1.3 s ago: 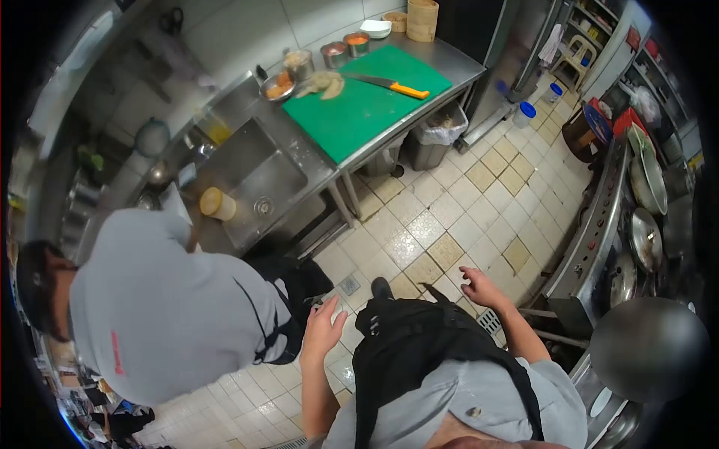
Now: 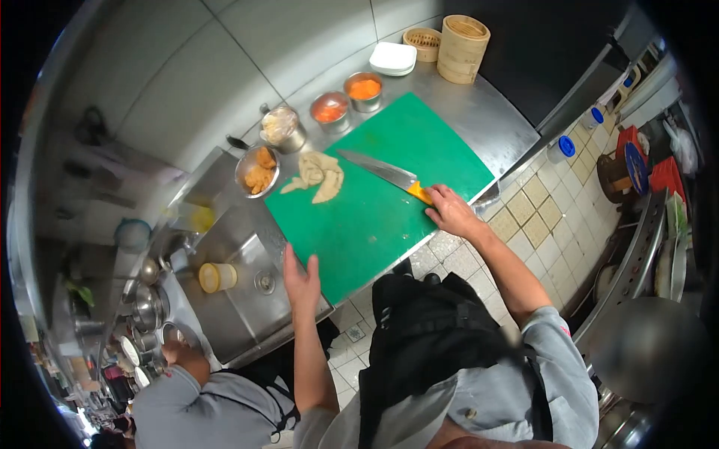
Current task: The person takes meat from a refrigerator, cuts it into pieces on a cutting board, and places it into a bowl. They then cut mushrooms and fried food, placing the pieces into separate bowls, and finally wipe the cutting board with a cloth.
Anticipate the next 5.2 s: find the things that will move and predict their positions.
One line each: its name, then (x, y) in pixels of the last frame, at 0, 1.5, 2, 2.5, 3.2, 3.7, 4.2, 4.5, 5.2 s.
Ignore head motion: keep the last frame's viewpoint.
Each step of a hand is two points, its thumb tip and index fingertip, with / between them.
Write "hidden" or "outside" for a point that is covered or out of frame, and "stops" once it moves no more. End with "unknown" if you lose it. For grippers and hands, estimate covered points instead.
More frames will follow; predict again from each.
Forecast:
yellow-handled knife: (395, 177) (460, 186) (408, 179) (369, 179) (460, 179) (503, 173) (520, 192) (514, 180) (532, 179)
beige wiping cloth: (318, 176) (373, 234) (245, 204) (304, 311) (317, 226) (477, 216) (318, 179) (456, 160) (421, 160)
left hand: (313, 258)/(289, 245) (357, 248)/(359, 227) (252, 217)/(244, 202) (295, 324)/(303, 312) (319, 238)/(305, 219) (458, 223)/(465, 198) (327, 184)/(313, 174) (444, 170)/(451, 155) (415, 172)/(417, 155)
right hand: (430, 211)/(428, 191) (502, 235)/(501, 224) (473, 233)/(473, 223) (435, 227)/(434, 215) (490, 243)/(492, 235) (518, 233)/(518, 223) (521, 252)/(523, 243) (517, 246)/(519, 237) (529, 246)/(532, 237)

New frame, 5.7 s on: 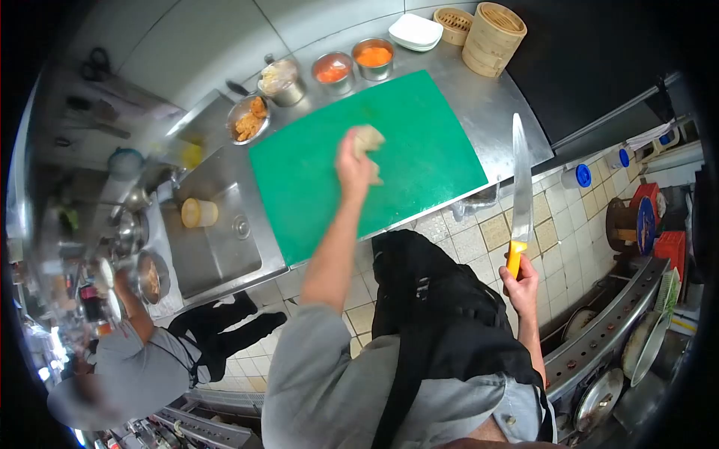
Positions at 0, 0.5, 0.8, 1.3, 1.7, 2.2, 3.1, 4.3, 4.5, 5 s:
yellow-handled knife: (521, 208) (523, 209) (435, 187) (249, 204) (288, 198) (388, 148) (426, 121) (445, 134) stops
beige wiping cloth: (367, 144) (455, 234) (385, 233) (267, 231) (206, 187) (235, 175) stops
steel bowl of fried food: (248, 119) (248, 119) (248, 119) (248, 119) (248, 119) (248, 119) (362, 128) (381, 121) stops
white square dish: (416, 30) (416, 30) (416, 30) (416, 30) (416, 30) (416, 30) (416, 30) (378, 37) (340, 49) (281, 130)
fried cutlet piece: hidden hidden hidden hidden (252, 108) (252, 108) (380, 119) (403, 124) stops
fried cutlet piece: hidden hidden hidden hidden (244, 123) (244, 123) (357, 128) (379, 121) stops
left hand: (362, 156)/(360, 132) (441, 232)/(454, 225) (389, 242)/(380, 215) (255, 216)/(255, 204) (204, 178)/(205, 174) (227, 149)/(225, 150) (331, 137)/(333, 140) (348, 61)/(361, 55) (303, 80)/(313, 71) (239, 178)/(239, 167)
right hand: (501, 269)/(506, 257) (497, 274)/(503, 260) (455, 260)/(455, 242) (300, 249)/(283, 231) (323, 233)/(323, 217) (411, 197)/(413, 175) (470, 149)/(467, 132) (468, 156)/(474, 133) (459, 123)/(461, 110) (297, 140)/(299, 148)

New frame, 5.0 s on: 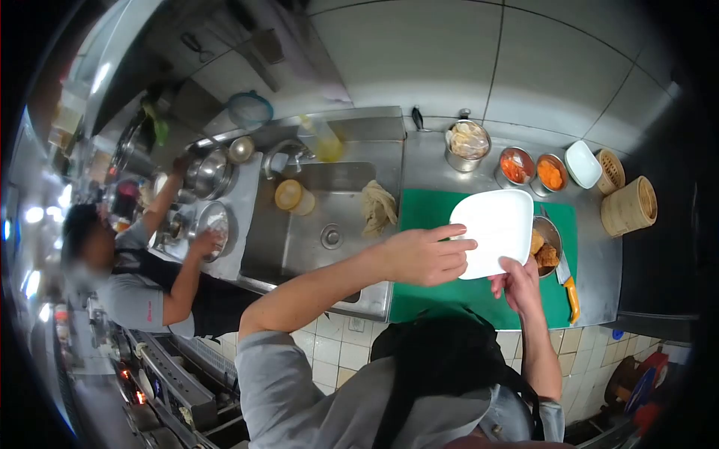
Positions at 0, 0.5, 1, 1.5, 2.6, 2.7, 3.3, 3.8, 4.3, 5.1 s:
yellow-handled knife: (566, 281) (566, 281) (566, 281) (566, 281) (566, 281) (566, 281) (566, 281) (565, 266) (568, 292) (605, 307)
white square dish: (492, 232) (419, 173) (363, 130) (285, 114) (435, 245) stops
pale lilac towel: (315, 56) (302, 43) (254, 80) (279, 74) (292, 76) (292, 76) (292, 76) hidden hidden hidden
fried cutlet piece: (547, 256) (547, 256) (547, 256) (547, 256) (547, 256) (547, 256) (547, 256) (546, 256) (559, 249) (563, 246)
left hand: (452, 268)/(461, 260) (318, 81)/(299, 80) (264, 111)/(256, 96) (291, 122)/(290, 117) (362, 227)/(355, 208) (388, 248)/(379, 229) (437, 247)/(437, 227) (512, 265)/(504, 244) (531, 251)/(520, 228) (561, 252)/(570, 239)
right hand: (505, 255)/(495, 256) (437, 177)/(434, 174) (374, 141)/(375, 142) (310, 117)/(313, 122) (442, 259)/(437, 266) (441, 258)/(437, 264) (556, 294)/(557, 291) (569, 302)/(574, 288) (568, 323)/(573, 306) (591, 326)/(592, 319)

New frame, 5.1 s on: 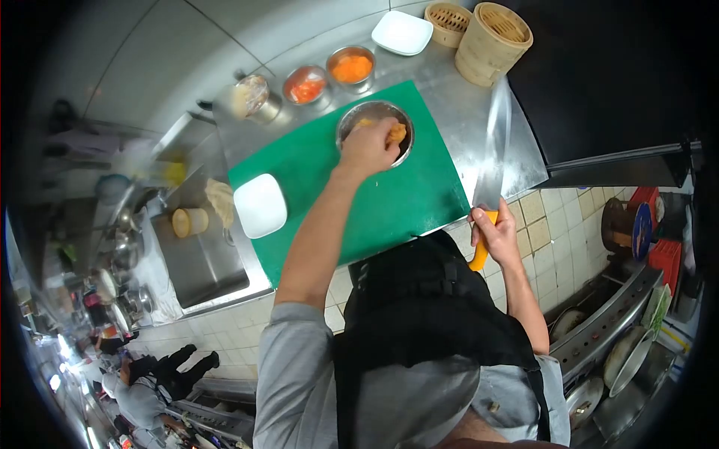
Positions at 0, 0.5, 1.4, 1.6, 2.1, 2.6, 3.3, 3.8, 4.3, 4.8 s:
yellow-handled knife: (490, 180) (408, 196) (366, 218) (369, 218) (352, 210) (371, 219) (368, 229) (356, 214) (346, 211) (335, 200)
fried cutlet piece: (395, 134) (336, 200) (323, 200) (324, 200) (325, 198) (318, 215) (323, 220) (320, 200) stops
left hand: (388, 143)/(393, 122) (328, 202)/(324, 186) (331, 213)/(305, 195) (331, 213)/(304, 194) (330, 212)/(304, 193) (319, 228)/(303, 218) (312, 227)/(306, 219) (324, 213)/(298, 195) stops
right hand: (476, 213)/(478, 201) (429, 226)/(430, 213) (394, 244)/(396, 234) (397, 246)/(400, 237) (379, 236)/(379, 228) (397, 253)/(400, 245) (399, 255)/(401, 247) (387, 242)/(389, 235) (375, 238)/(374, 229) (358, 226)/(358, 217)

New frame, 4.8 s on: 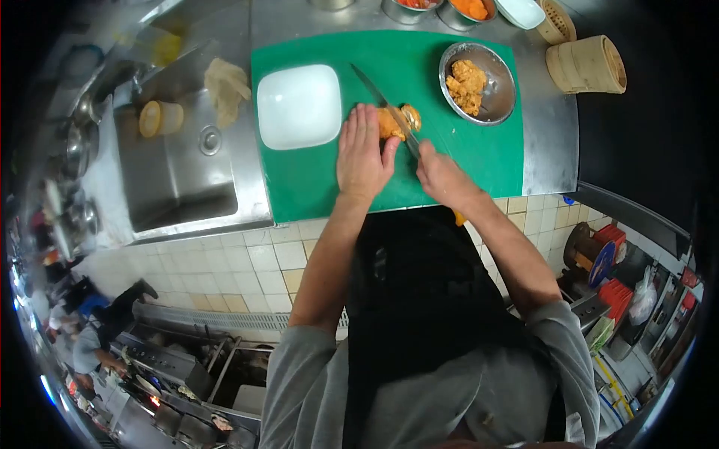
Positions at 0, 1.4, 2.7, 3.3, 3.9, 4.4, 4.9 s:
yellow-handled knife: (404, 131) (415, 152) (476, 179) (505, 193) (513, 205) (519, 192) (511, 186)
fried cutlet piece: (392, 122) (394, 123) (412, 125) (310, 93) (306, 109) stops
fried cutlet piece: (469, 76) (469, 76) (469, 76) (469, 76) (482, 78) (484, 91) (427, 116)
left hand: (397, 139)/(368, 107) (388, 142)/(371, 118) (392, 133)/(429, 107) (321, 109)/(313, 71) (485, 94)/(477, 64) (487, 102)/(482, 67) (441, 127)/(427, 100)
right hand: (425, 172)/(430, 161) (438, 193)/(444, 185) (483, 225)/(490, 222) (497, 230)/(499, 226) (505, 241)/(508, 241) (511, 232)/(512, 230) (509, 223)/(507, 214)

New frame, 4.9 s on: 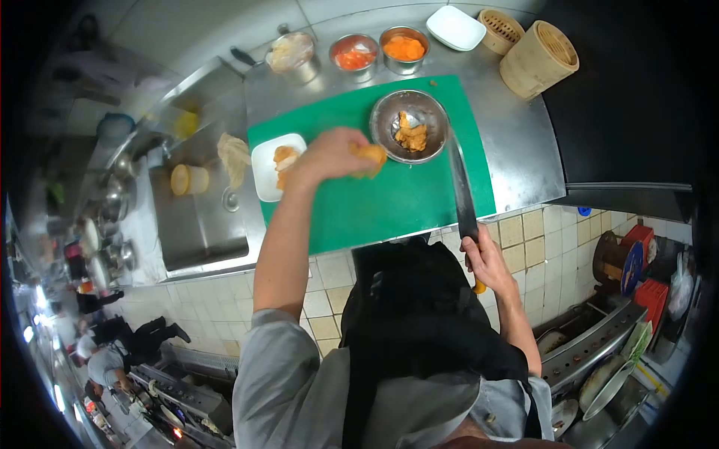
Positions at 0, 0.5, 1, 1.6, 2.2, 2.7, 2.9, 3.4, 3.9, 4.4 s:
yellow-handled knife: (464, 202) (423, 200) (465, 228) (423, 205) (398, 194) (382, 176) (388, 182) (381, 180) (381, 180) (397, 186)
fried cutlet piece: (370, 158) (362, 170) (362, 170) (362, 170) (360, 166) (357, 165) stops
left hand: (374, 165)/(366, 145) (375, 133)/(378, 120) (396, 116)/(396, 107) (283, 169)/(278, 155) (363, 179)/(345, 152) (355, 176)/(337, 152) (356, 177)/(339, 153) (356, 175)/(341, 152) (346, 181)/(335, 155) (347, 177)/(337, 160)
right hand: (466, 238)/(467, 230) (446, 241)/(452, 236) (474, 265)/(479, 264) (446, 237)/(450, 233) (420, 230)/(424, 223) (404, 206)/(407, 199) (411, 219)/(413, 212) (410, 217)/(411, 209) (404, 209)/(405, 201) (418, 220)/(423, 213)

